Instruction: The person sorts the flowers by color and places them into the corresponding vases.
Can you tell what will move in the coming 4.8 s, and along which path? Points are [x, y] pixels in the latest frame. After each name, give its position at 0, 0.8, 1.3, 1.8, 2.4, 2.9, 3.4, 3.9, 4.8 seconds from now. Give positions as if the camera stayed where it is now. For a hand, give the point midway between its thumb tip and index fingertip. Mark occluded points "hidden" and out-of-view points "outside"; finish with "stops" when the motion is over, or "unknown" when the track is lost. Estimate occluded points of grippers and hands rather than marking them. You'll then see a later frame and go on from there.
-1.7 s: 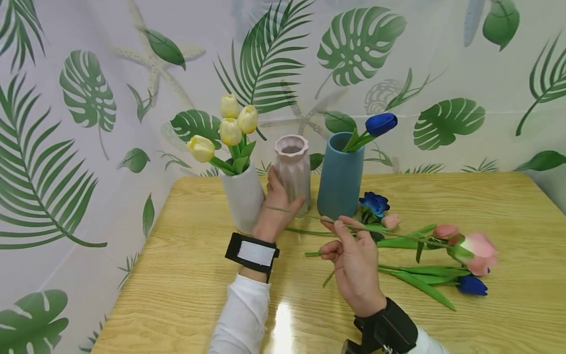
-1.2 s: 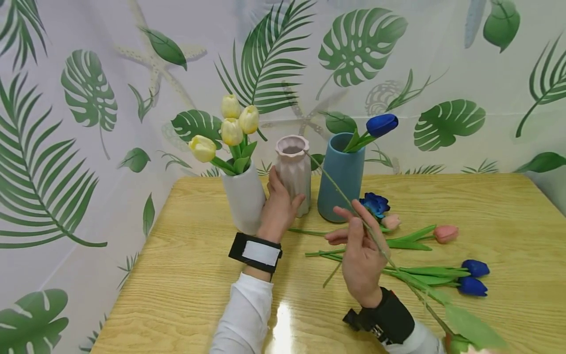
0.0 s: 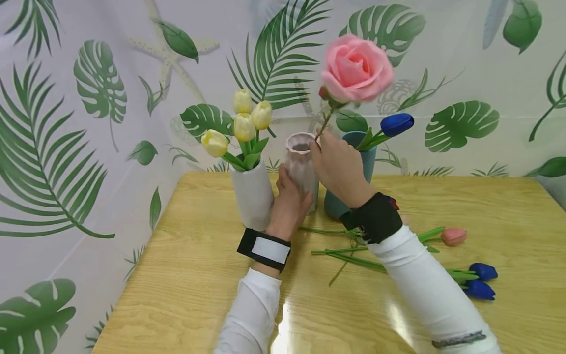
pink tulip: [426, 237] [426, 237] [426, 237] [426, 237] [425, 241] [408, 240] [405, 219] [417, 231] [420, 228]
right hand: [323, 152] [319, 167] [318, 201] [328, 227] [337, 251] [330, 243] [330, 205] [348, 207] [364, 209]

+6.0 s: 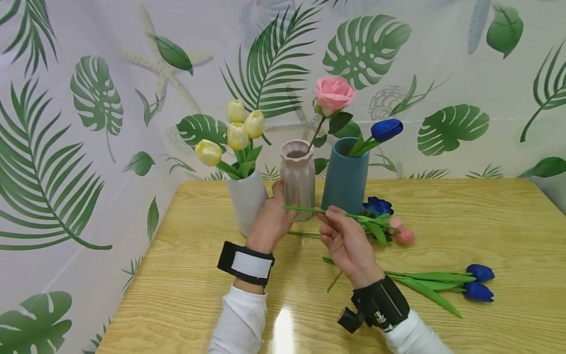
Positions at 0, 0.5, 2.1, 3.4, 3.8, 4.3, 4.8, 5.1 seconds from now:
pink tulip: [367, 221] [376, 218] [317, 123] [297, 131] stops
right hand: [334, 207] [331, 207] [306, 152] [308, 178] [316, 196] [324, 219] [327, 238] [325, 245]

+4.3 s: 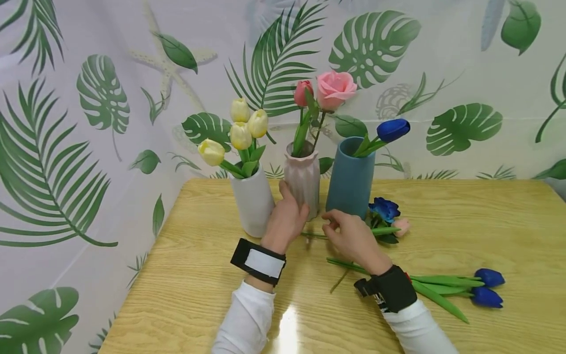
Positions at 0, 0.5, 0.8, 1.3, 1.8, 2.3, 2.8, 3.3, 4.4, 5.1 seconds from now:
blue tulip: [432, 279] [432, 279] [432, 279] [432, 279] [434, 282] [434, 282] [429, 278] [429, 275] [403, 243] [393, 239]
right hand: [328, 220] [331, 239] [329, 246] [329, 252] [335, 253] [335, 251] [336, 233] [341, 225] [337, 232] [334, 233]

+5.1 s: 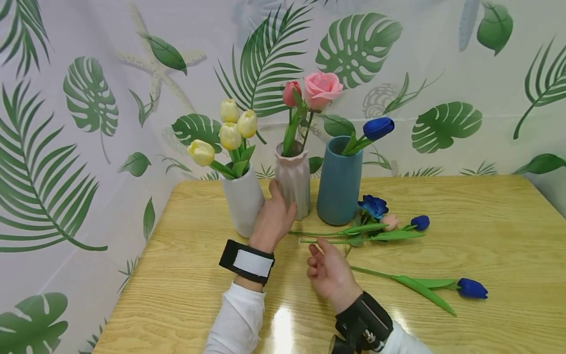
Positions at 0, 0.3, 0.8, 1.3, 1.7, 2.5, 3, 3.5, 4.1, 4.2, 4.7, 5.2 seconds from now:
blue tulip: [380, 237] [384, 235] [384, 237] [381, 237] [382, 237] [392, 227] [427, 215] [419, 264] [416, 221] [411, 206] [364, 115] [345, 136]
left hand: [293, 189] [290, 188] [294, 185] [312, 194] [323, 196] [326, 200] stops
right hand: [326, 232] [334, 231] [345, 235] [349, 233] [351, 233] [361, 222] [372, 214] [372, 213] [378, 179] [373, 169] [350, 149] [346, 155]

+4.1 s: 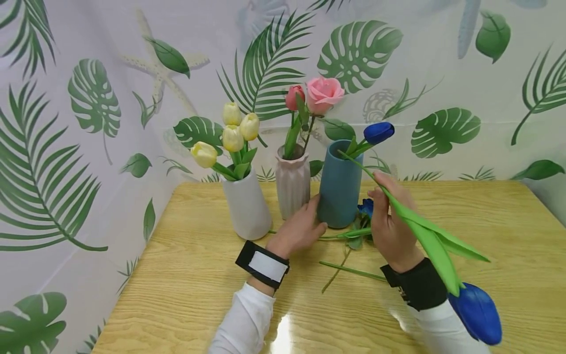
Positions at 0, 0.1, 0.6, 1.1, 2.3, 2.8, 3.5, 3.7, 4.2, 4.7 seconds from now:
blue tulip: [416, 224] [411, 209] [364, 120] [345, 139] [351, 149] stops
right hand: [378, 182] [373, 172] [351, 152] [347, 158] [347, 192] [339, 214] [329, 239] [328, 246] [335, 257] [349, 258]

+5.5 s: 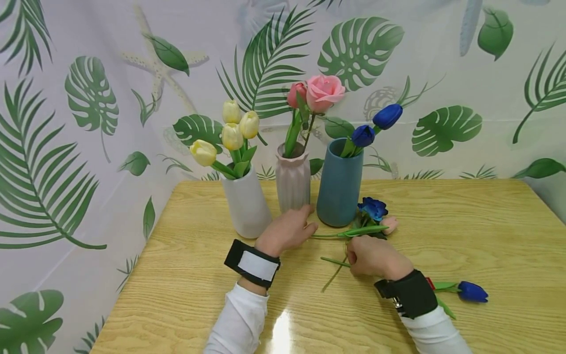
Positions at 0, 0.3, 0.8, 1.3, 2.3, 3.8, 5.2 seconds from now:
blue tulip: [438, 286] [432, 282] [399, 241] [394, 223] [395, 221] [427, 228] [399, 155]
right hand: [360, 258] [351, 246] [352, 245] [369, 232] [378, 227] [378, 212] [367, 150]

